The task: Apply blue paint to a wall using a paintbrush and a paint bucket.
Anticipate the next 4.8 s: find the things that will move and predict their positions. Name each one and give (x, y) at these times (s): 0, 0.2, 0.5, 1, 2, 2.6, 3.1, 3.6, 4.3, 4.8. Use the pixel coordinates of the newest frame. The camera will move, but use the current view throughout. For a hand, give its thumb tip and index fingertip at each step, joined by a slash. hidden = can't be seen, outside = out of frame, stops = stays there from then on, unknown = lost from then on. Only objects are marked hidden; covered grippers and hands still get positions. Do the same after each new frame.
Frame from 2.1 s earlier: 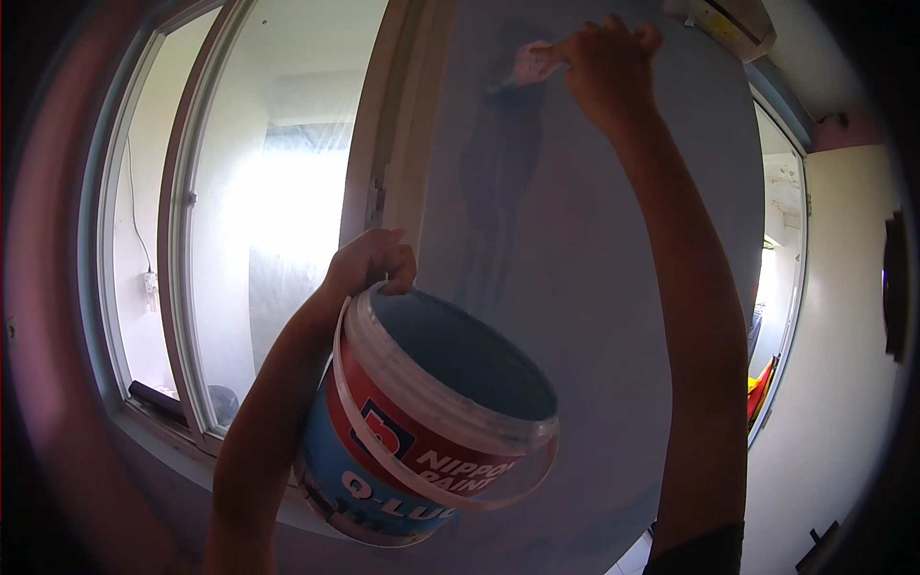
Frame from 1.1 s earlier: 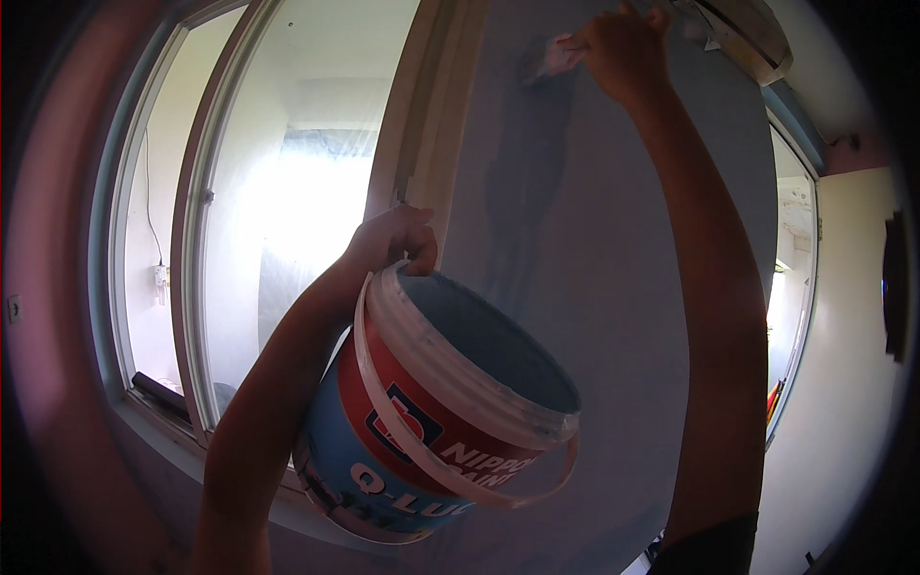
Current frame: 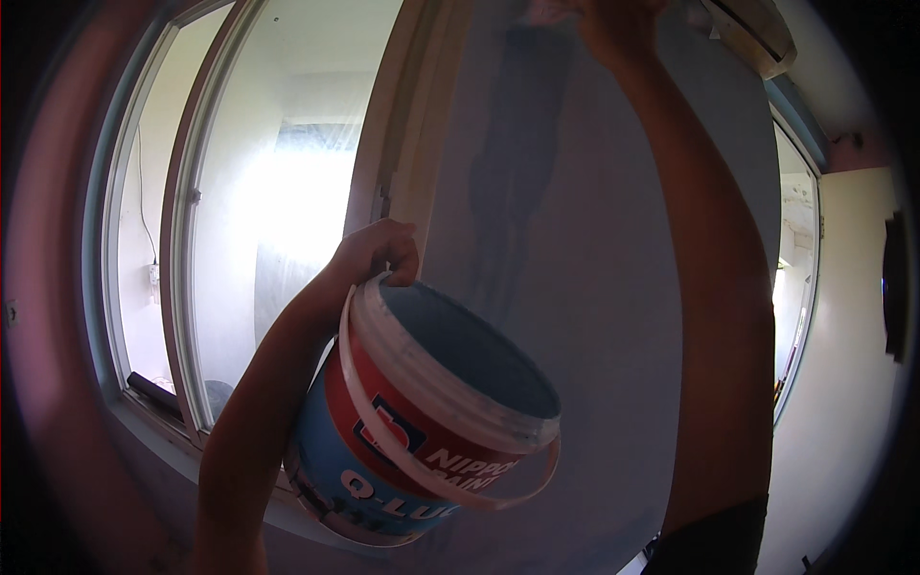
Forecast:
Nippon Paint bucket: (420, 414) (417, 456) outside outside outside outside outside outside outside outside
pink-handled paintbrush: (546, 10) (555, 51) (647, 356) outside outside outside outside outside outside outside
left hand: (407, 220)/(395, 275) (354, 296)/(353, 346) (290, 501)/(312, 537) outside outside outside outside outside outside outside
right hand: (567, 11)/(557, 7) (577, 28)/(577, 20) (666, 395)/(666, 363) outside outside outside outside outside outside outside

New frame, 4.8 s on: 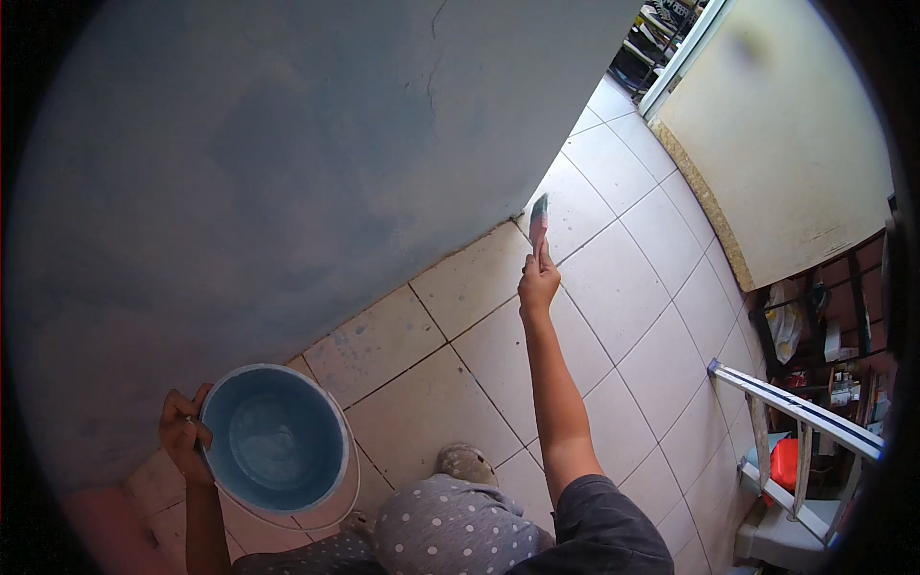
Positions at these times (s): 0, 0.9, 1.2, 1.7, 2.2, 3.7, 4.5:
Nippon Paint bucket: (273, 438) (273, 432) (281, 432) (266, 437) (272, 438) (295, 450) (305, 486)
pink-handled paintbrush: (538, 233) (391, 317) (574, 213) (521, 212) (461, 224) hidden (353, 479)
left hand: (184, 425)/(201, 445) (189, 411)/(208, 434) (186, 414)/(210, 433) (171, 418)/(194, 432) (181, 423)/(205, 434) (255, 423)/(264, 437) (268, 430)/(274, 444)
right hand: (527, 251)/(536, 232) (420, 323)/(412, 297) (560, 240)/(576, 207) (521, 256)/(527, 214) (480, 265)/(478, 234) (316, 482)/(316, 477) (382, 469)/(360, 469)

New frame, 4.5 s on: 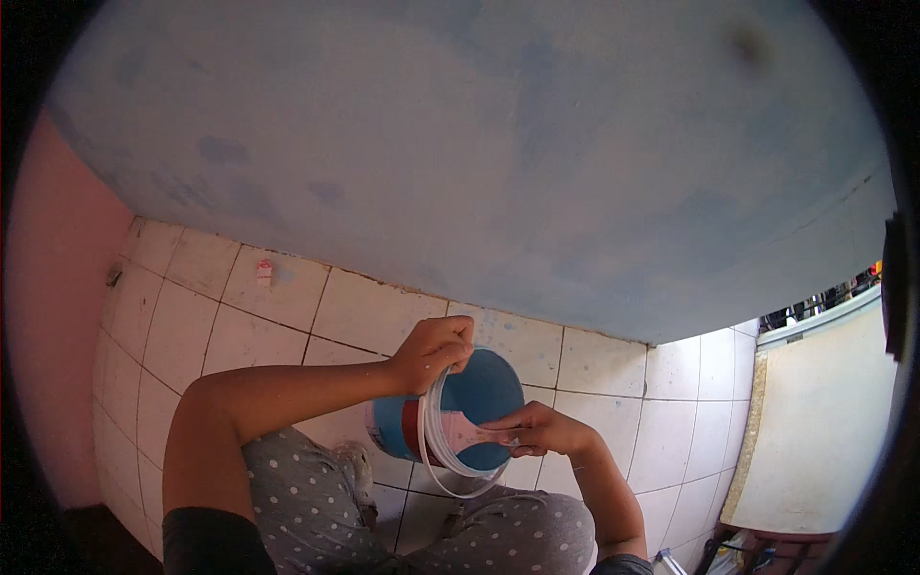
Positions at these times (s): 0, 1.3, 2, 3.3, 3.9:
Nippon Paint bucket: (450, 411) (417, 347) (436, 348) (548, 403) (530, 394)
pink-handled paintbrush: (463, 431) (536, 299) (534, 321) (488, 400) (535, 414)
left hand: (468, 347)/(454, 360) (395, 288)/(382, 304) (407, 281)/(396, 295) (501, 327)/(488, 360) (525, 305)/(500, 340)
right hand: (501, 441)/(477, 428) (528, 349)/(542, 308) (535, 358)/(545, 332) (508, 417)/(506, 415) (595, 420)/(573, 414)

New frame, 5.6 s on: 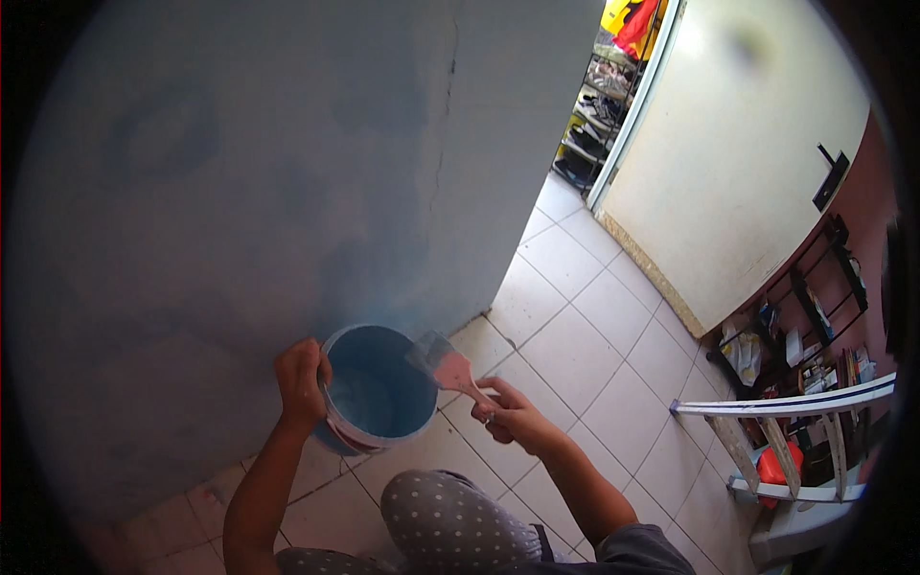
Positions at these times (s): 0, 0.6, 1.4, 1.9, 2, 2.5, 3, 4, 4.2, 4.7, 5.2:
Nippon Paint bucket: (374, 390) (381, 399) (372, 399) (369, 404) (369, 404) (365, 408) (364, 411) (358, 414) (356, 414) (354, 416) (348, 414)
pink-handled paintbrush: (454, 372) (510, 403) (523, 210) (564, 199) (562, 196) (545, 210) (527, 222) (529, 228) (553, 211) (524, 199) (501, 202)
left hand: (309, 343)/(316, 377) (318, 343)/(326, 380) (296, 351)/(310, 385) (292, 359)/(307, 389) (293, 362)/(307, 391) (290, 369)/(303, 386) (289, 374)/(302, 378) (291, 376)/(308, 393) (285, 379)/(302, 400) (280, 381)/(297, 390) (282, 376)/(301, 397)
right hand: (484, 411)/(476, 393) (569, 397)/(535, 400) (538, 255)/(537, 228) (563, 233)/(565, 206) (561, 232)/(563, 208) (553, 245)/(551, 224) (545, 244)/(542, 224) (548, 246)/(543, 234) (562, 236)/(560, 224) (543, 229)/(541, 201) (539, 236)/(525, 210)

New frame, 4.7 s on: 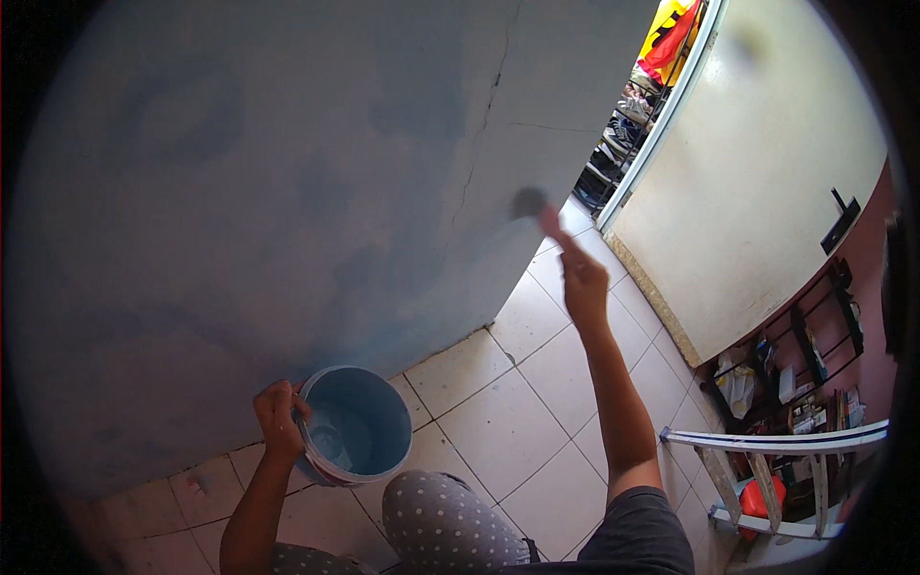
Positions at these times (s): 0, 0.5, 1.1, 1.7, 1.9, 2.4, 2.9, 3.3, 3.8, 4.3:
pink-handled paintbrush: (548, 221) (527, 223) (546, 202) (594, 185) (525, 206) (542, 196) (601, 183) (524, 179) (560, 128) (518, 192)
right hand: (564, 254)/(565, 226) (561, 262)/(550, 234) (569, 241)/(564, 219) (592, 217)/(596, 190) (547, 245)/(543, 212) (553, 236)/(558, 207) (595, 212)/(599, 190) (554, 241)/(550, 195) (591, 191)/(580, 144) (566, 222)/(529, 191)

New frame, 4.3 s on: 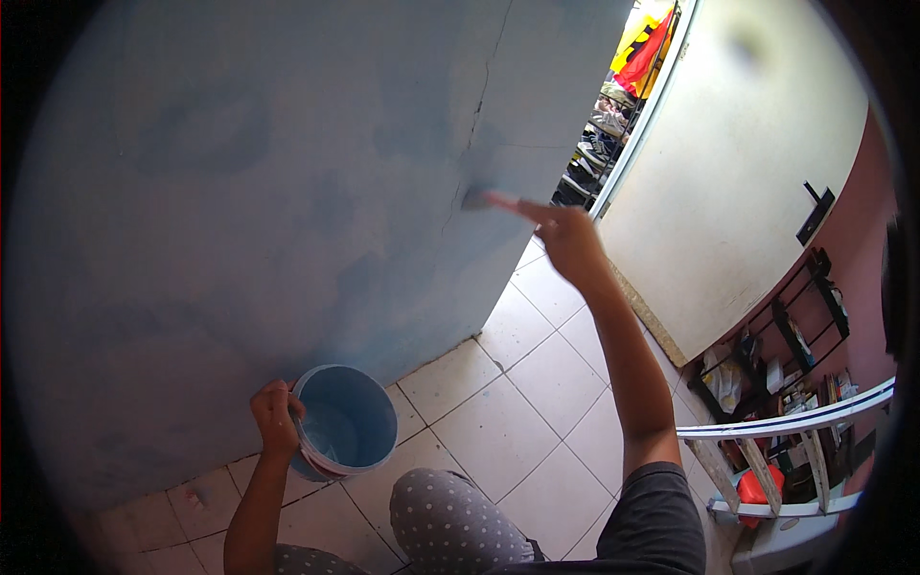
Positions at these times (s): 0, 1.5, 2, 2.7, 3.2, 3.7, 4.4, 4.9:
Nippon Paint bucket: (342, 423) (351, 430) (349, 429) (343, 433) (338, 428) (335, 431) (376, 453) (374, 453)
pink-handled paintbrush: (502, 201) (540, 119) (469, 230) (526, 216) (493, 244) (475, 299) (372, 465) (360, 470)
left hand: (276, 382)/(290, 405) (283, 387)/(298, 414) (287, 388)/(300, 416) (280, 388)/(294, 414) (274, 386)/(289, 408) (275, 389)/(287, 414) (340, 427)/(348, 424) (340, 431)/(343, 429)
right hand: (545, 226)/(512, 200) (526, 208)/(536, 155) (523, 275)/(500, 244) (539, 245)/(540, 227) (519, 276)/(513, 258) (501, 330)/(495, 317) (381, 467)/(391, 472) (395, 472)/(371, 473)

